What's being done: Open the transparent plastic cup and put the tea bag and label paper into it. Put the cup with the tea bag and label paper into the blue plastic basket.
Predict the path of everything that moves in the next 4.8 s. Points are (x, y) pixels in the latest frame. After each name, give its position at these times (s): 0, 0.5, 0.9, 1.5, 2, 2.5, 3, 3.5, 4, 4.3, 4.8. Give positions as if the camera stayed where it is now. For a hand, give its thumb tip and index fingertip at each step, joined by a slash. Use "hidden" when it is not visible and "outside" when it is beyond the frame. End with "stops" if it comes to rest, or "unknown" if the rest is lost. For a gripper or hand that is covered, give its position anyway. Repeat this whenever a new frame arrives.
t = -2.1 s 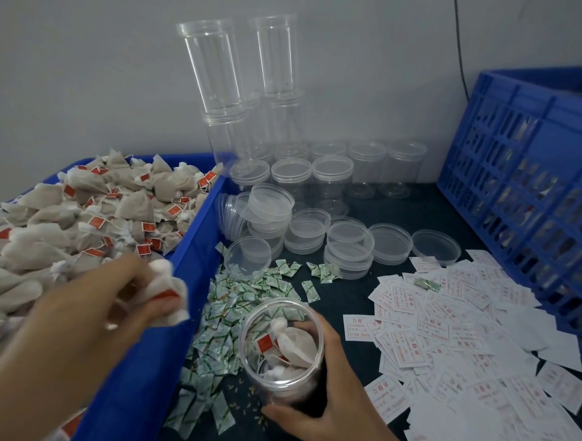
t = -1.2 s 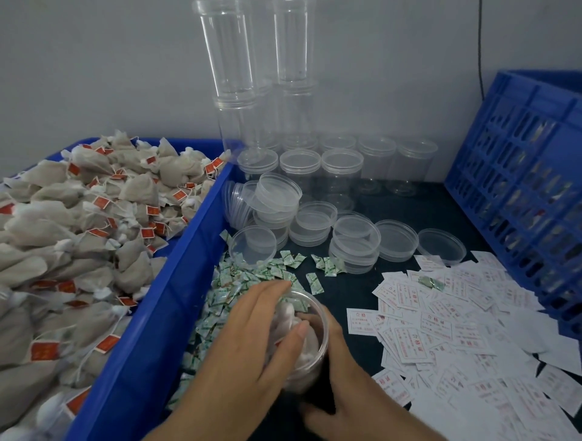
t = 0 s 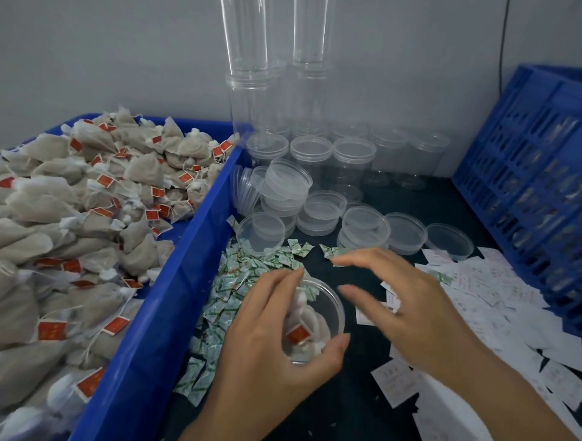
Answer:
transparent plastic cup: (312, 324) (314, 325) (314, 325) (305, 328) (328, 290) hidden outside outside outside outside outside
tea bag with red tag: (305, 327) (307, 327) (306, 327) (310, 301) (314, 275) outside hidden hidden hidden hidden hidden
small green sachet: (301, 348) (301, 352) (302, 351) (301, 352) (493, 253) outside outside hidden hidden hidden hidden
white label paper: (366, 315) (370, 315) (364, 271) (302, 317) (335, 295) outside outside hidden hidden hidden hidden
left hand: (353, 343)/(318, 266) (353, 340)/(320, 268) (354, 341)/(320, 268) (347, 362)/(295, 252) (372, 342)/(291, 232) outside outside outside outside outside outside
right hand: (335, 288)/(325, 262) (357, 327)/(357, 299) (355, 258)/(358, 253) (291, 309)/(286, 280) (326, 327)/(320, 220) outside outside outside outside outside outside

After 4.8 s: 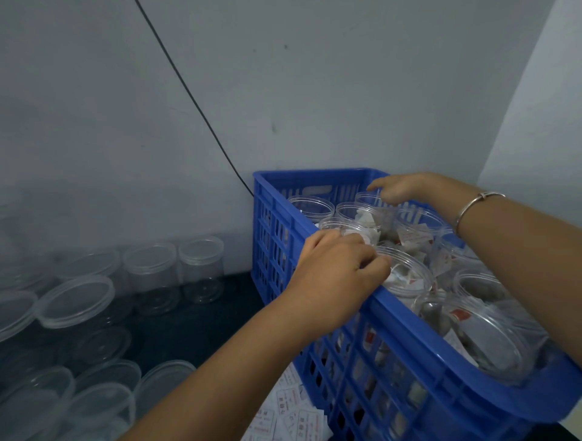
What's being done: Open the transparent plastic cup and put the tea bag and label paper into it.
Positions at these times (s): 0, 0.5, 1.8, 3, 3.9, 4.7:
transparent plastic cup: (89, 331) (89, 331) (103, 321) outside outside outside
translucent plastic lid: (75, 300) (75, 300) (90, 290) outside hidden hidden
left hand: (383, 247)/(373, 270) (354, 235)/(362, 235) (21, 421)/(8, 399) outside outside outside
right hand: (394, 196)/(372, 185) (347, 153)/(328, 156) (51, 314)/(110, 271) unknown

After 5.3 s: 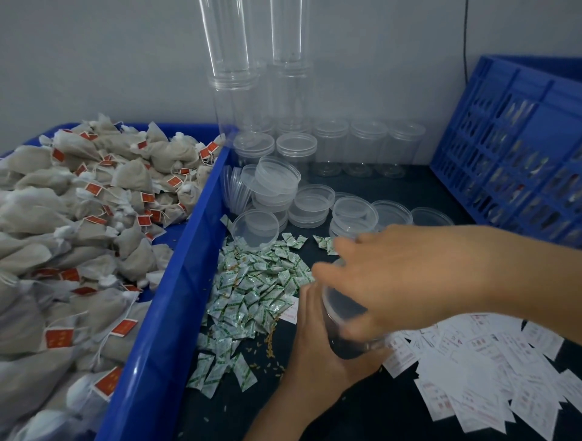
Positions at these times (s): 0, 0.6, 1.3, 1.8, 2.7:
transparent plastic cup: (350, 326) (346, 317) (355, 315) (361, 310) (364, 317)
translucent plastic lid: (347, 305) (348, 299) (362, 271) (398, 199) (401, 214)
left hand: (392, 347)/(344, 274) (392, 344)/(342, 268) (390, 345)/(343, 270) (395, 350)/(345, 271) (235, 214)/(221, 164)
right hand: (345, 326)/(343, 288) (342, 363)/(303, 269) (371, 322)/(312, 257) (388, 212)/(415, 207) (352, 365)/(356, 278)

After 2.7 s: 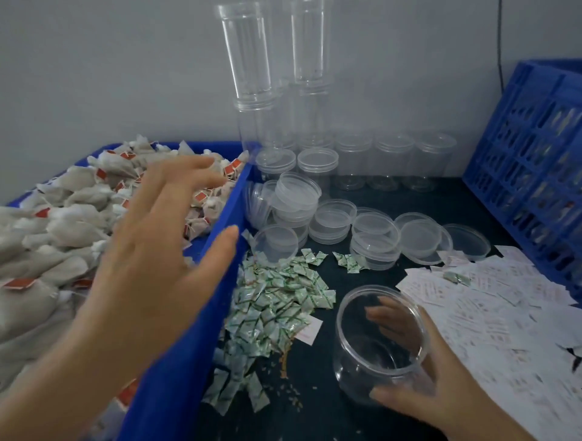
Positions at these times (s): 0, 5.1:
transparent plastic cup: (379, 346) (341, 343)
left hand: (247, 235)/(235, 187) (282, 274)/(291, 265)
right hand: (365, 398)/(372, 303) (319, 396)/(342, 299)

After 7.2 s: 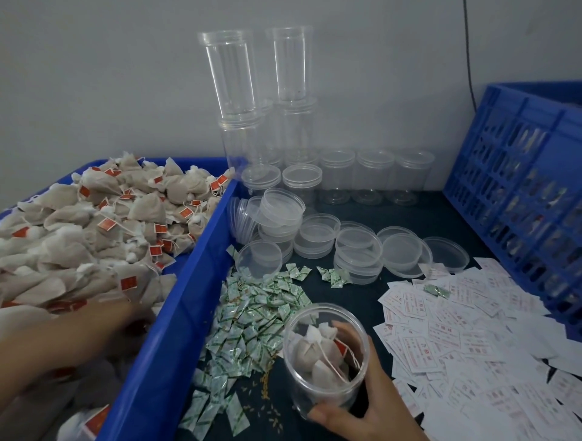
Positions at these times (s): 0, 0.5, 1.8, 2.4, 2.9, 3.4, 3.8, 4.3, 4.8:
transparent plastic cup: (326, 360) (325, 360) (327, 374) (327, 374) (321, 366) (319, 366) (317, 367) (320, 363) (321, 362)
tea bag with red tag: (322, 353) (321, 352) (320, 367) hidden hidden hidden hidden hidden hidden
tea bag with red tag: hidden hidden (317, 316) (332, 371) (324, 371) (321, 373) (318, 375) (325, 373) (326, 372)
small green sachet: hidden hidden hidden hidden (345, 282) (341, 292) (312, 357) (324, 350) (325, 349)
right hand: (300, 417)/(324, 320) (299, 421)/(324, 321) (363, 364)/(328, 327) (327, 302)/(321, 278) (346, 308)/(338, 300) (341, 281)/(336, 274) (315, 343)/(305, 321) (385, 323)/(378, 286) (374, 295)/(372, 287)

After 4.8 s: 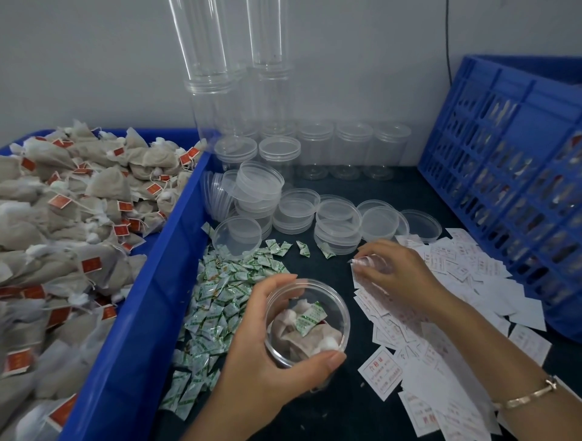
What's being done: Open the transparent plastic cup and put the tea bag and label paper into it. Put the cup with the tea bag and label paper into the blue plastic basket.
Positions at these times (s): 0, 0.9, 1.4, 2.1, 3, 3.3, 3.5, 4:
transparent plastic cup: (307, 331) (307, 332) (307, 333) (305, 333) (310, 330) (441, 221) outside outside
tea bag with red tag: (312, 340) (312, 341) (312, 342) (309, 342) (300, 341) (433, 241) outside outside
white label paper: (366, 265) (370, 268) (371, 273) (301, 313) (318, 324) (449, 220) hidden hidden
right hand: (354, 266)/(352, 258) (364, 251)/(360, 250) (365, 256)/(365, 258) (314, 306)/(308, 309) (304, 367)/(296, 257) (427, 259)/(410, 172) outside outside

